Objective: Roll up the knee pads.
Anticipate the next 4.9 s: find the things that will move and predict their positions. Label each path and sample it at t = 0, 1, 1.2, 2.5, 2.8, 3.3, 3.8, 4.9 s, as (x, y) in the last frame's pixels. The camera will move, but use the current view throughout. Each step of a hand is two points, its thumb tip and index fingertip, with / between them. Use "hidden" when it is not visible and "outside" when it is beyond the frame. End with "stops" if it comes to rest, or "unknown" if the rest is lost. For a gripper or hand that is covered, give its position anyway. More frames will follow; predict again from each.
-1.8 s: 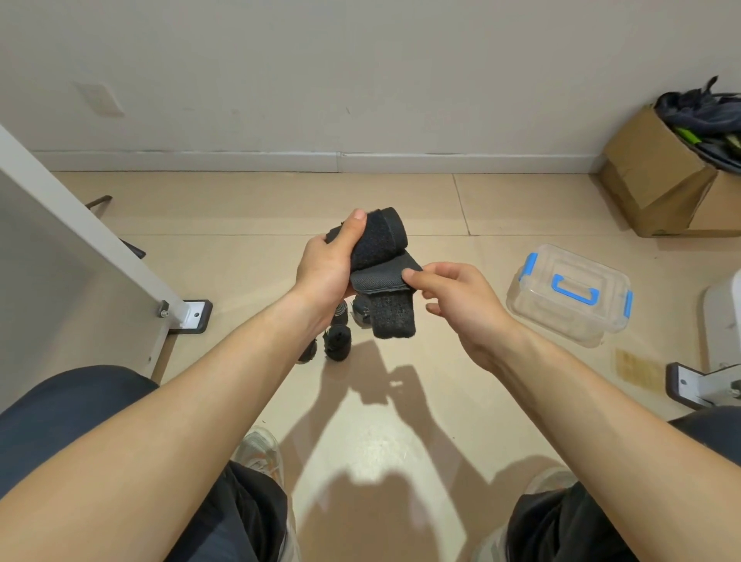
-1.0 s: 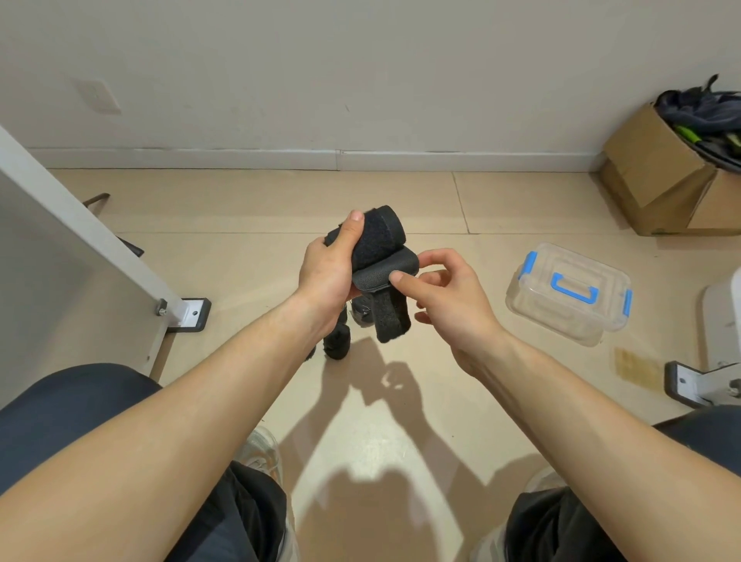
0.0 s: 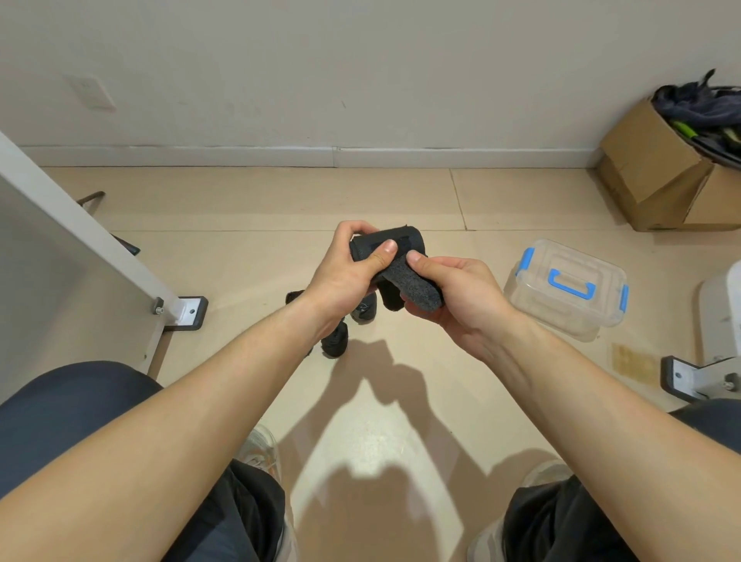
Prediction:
black knee pad roll: (391, 255) (404, 272) (416, 287) (402, 273) (383, 260) (388, 278) (400, 303) (382, 342)
left hand: (393, 241)/(381, 235) (385, 223)/(410, 256) (421, 268)/(420, 276) (396, 258)/(396, 262) (375, 242)/(385, 251) (383, 257)/(395, 271) (400, 277)/(400, 291) (375, 322)/(382, 339)
right hand: (407, 257)/(402, 273) (409, 253)/(427, 260) (418, 253)/(440, 258) (436, 219)/(436, 237) (410, 281)/(406, 254) (390, 297)/(400, 293) (394, 321)/(382, 279) (379, 336)/(382, 340)

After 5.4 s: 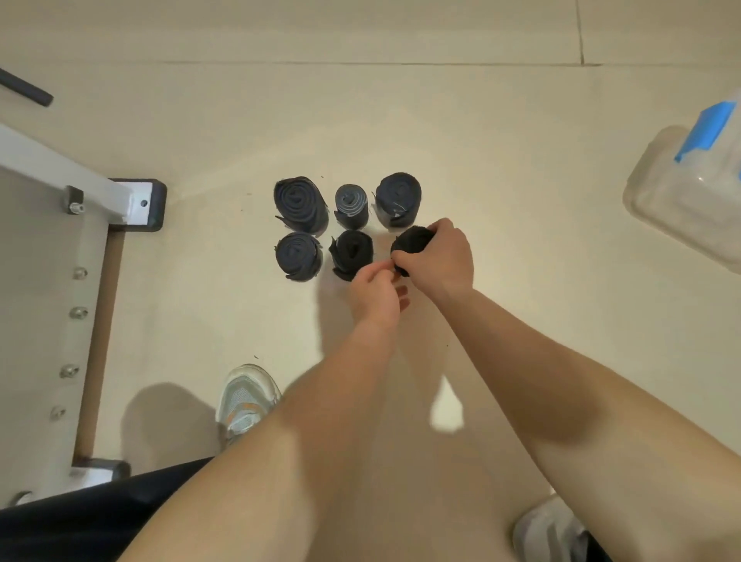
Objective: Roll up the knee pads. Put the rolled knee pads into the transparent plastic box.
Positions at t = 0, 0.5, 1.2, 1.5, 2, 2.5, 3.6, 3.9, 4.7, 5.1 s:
transparent plastic box with blue latches: (700, 197) (700, 197) (700, 197) (710, 190) (553, 271) (544, 290) (594, 258) (594, 258) (583, 233) (558, 317)
transparent lid with blue handle: (720, 174) (720, 174) (720, 174) (727, 174) (555, 262) (538, 280) (543, 349) (520, 361) (518, 338) (518, 338)
left hand: (386, 277)/(394, 262) (394, 279)/(403, 278) (668, 213)/(655, 204) (716, 157)/(668, 128) (527, 221)/(504, 232) (482, 241)/(463, 226) (473, 308)/(477, 314) (469, 347)/(461, 331) (494, 242)/(485, 223) (464, 310)/(461, 306)
right hand: (394, 252)/(424, 234) (414, 252)/(440, 237) outside outside (693, 293)/(678, 297) (678, 325)/(662, 322) (695, 412)/(672, 399) (616, 418)/(602, 411) (650, 289)/(654, 290) (650, 376)/(640, 374)

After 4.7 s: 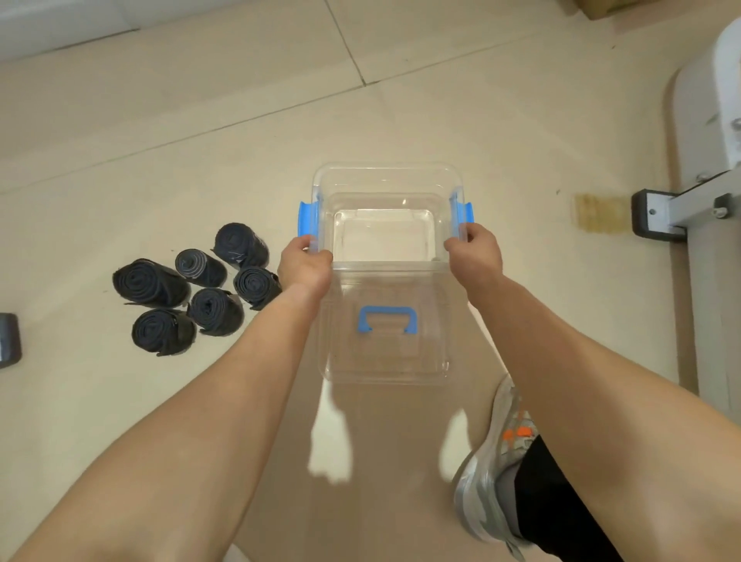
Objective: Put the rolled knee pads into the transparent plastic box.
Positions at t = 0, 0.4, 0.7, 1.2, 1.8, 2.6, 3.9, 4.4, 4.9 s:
black knee pad roll: (257, 286) (257, 286) (257, 286) (257, 286) (244, 280) (407, 298) (384, 297) stops
small gray-edged knee pad roll: (200, 268) (200, 268) (200, 268) (200, 268) (200, 268) (200, 268) (200, 268) (192, 269) (190, 280)
black knee pad roll: (215, 312) (215, 312) (215, 312) (215, 312) (218, 301) (360, 303) (346, 293) stops
transparent plastic box with blue latches: (386, 221) (386, 299) (392, 321) stops
left hand: (324, 253)/(316, 241) (307, 323)/(307, 320) (313, 348)/(299, 333) (220, 333)/(190, 305) (224, 306)/(201, 293) (364, 323)/(347, 279) (216, 341)/(195, 319) (194, 325)/(131, 312) (174, 338)/(148, 322)
right hand: (455, 245)/(456, 245) (469, 317)/(463, 318) (463, 342)/(484, 322) (240, 307)/(254, 262) (239, 294)/(254, 271) (401, 306)/(422, 276) (250, 324)/(270, 282) (194, 295)/(179, 250) (187, 297)/(180, 271)

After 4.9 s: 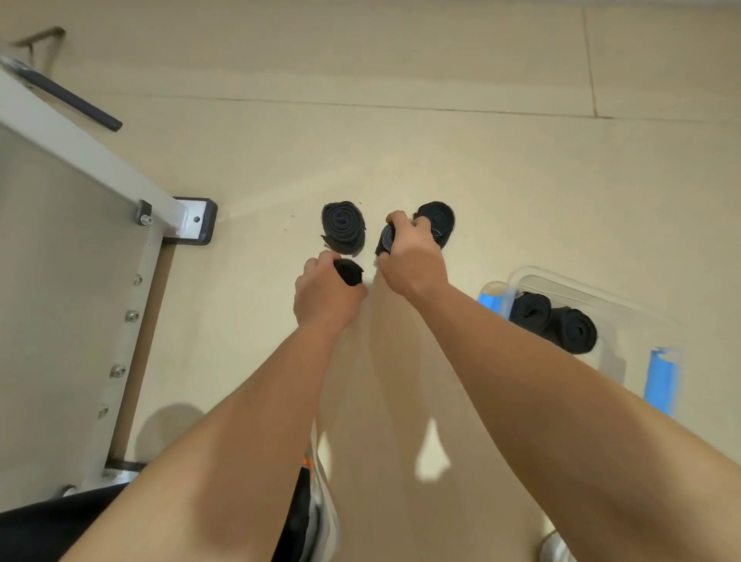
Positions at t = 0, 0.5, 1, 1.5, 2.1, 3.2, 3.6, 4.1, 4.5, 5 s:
large black knee pad roll: (343, 227) (343, 227) (343, 227) (343, 227) (343, 227) (444, 218) (651, 336) (653, 349) (639, 343) (631, 345)
small gray-edged knee pad roll: (389, 239) (627, 342) (575, 372) (543, 365) hidden (555, 376) stops
black knee pad roll: (437, 221) (437, 221) (437, 221) (437, 221) (437, 221) (565, 232) (682, 403) (633, 401) (619, 395) (620, 392)
black knee pad roll: (345, 273) (521, 320) (536, 356) (519, 358) (509, 354) stops
left hand: (360, 283)/(340, 260) (533, 349)/(521, 294) (534, 365)/(536, 328) (510, 356)/(518, 334) (429, 293)/(422, 272) (461, 247)/(438, 188) (695, 369)/(638, 275) (674, 361)/(637, 331) (660, 373)/(625, 310) (637, 313)/(604, 309)
right hand: (391, 254)/(391, 227) (633, 353)/(656, 320) (582, 389)/(594, 355) (545, 377)/(566, 361) (492, 290)/(500, 262) (547, 244)/(581, 205) (670, 418)/(699, 379) (625, 410)/(674, 396) (614, 403)/(657, 392) (612, 392)/(653, 397)

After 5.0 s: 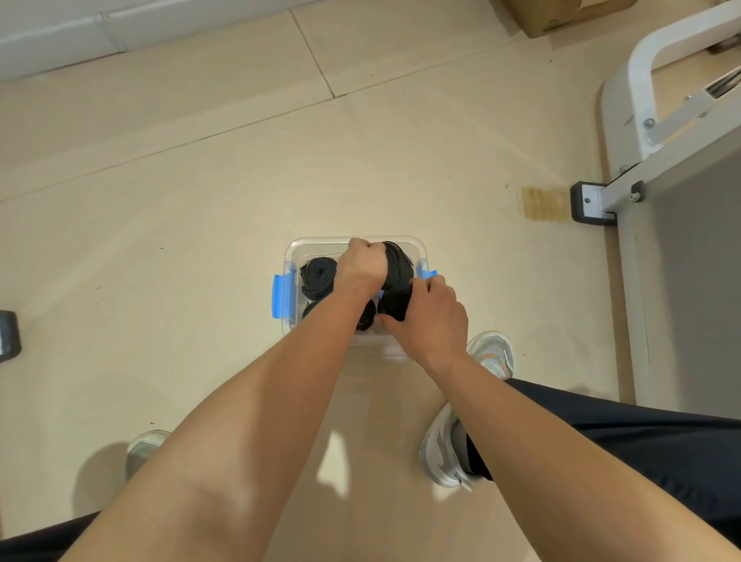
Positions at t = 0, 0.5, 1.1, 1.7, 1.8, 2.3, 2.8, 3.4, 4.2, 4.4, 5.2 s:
black knee pad roll: hidden hidden hidden (343, 280) (326, 275) (229, 201) (236, 201) stops
large black knee pad roll: (395, 267) (385, 268) (386, 277) (382, 274) (366, 267) (266, 190) stops
small gray-edged knee pad roll: (366, 315) (366, 315) (366, 315) (349, 313) (333, 304) (237, 231) (244, 231) stops
black knee pad roll: (395, 306) (384, 322) (384, 322) (380, 312) (367, 300) (273, 222) (280, 222) stops
black knee pad roll: (310, 311) hidden hidden (316, 319) (298, 312) (206, 243) (213, 243) stops
black knee pad roll: (318, 277) (318, 277) (318, 277) (309, 281) (291, 278) (193, 209) (203, 209) stops
transparent plastic box with blue latches: (354, 292) (354, 292) (354, 292) (347, 294) (329, 287) (231, 211) (240, 216) stops
transparent lid with blue handle: (350, 313) (350, 313) (350, 313) (350, 313) (350, 313) (350, 313) (350, 313) (330, 297) (223, 203) stops
left hand: (378, 242)/(367, 249) (372, 260)/(371, 264) (360, 292)/(378, 264) (296, 301)/(271, 283) (271, 291)/(249, 279) (172, 226)/(161, 218) (236, 294)/(241, 287) (259, 303)/(257, 293) (154, 236)/(152, 226) (163, 227)/(161, 228) (170, 231)/(178, 239)
right hand: (378, 310)/(412, 299) (373, 299)/(383, 256) (365, 303)/(392, 262) (397, 301)/(407, 304) (391, 288)/(395, 294) (293, 204)/(290, 206) (381, 254)/(392, 244) (403, 278)/(398, 281) (304, 191)/(294, 180) (299, 189)/(297, 186) (294, 202)/(300, 212)

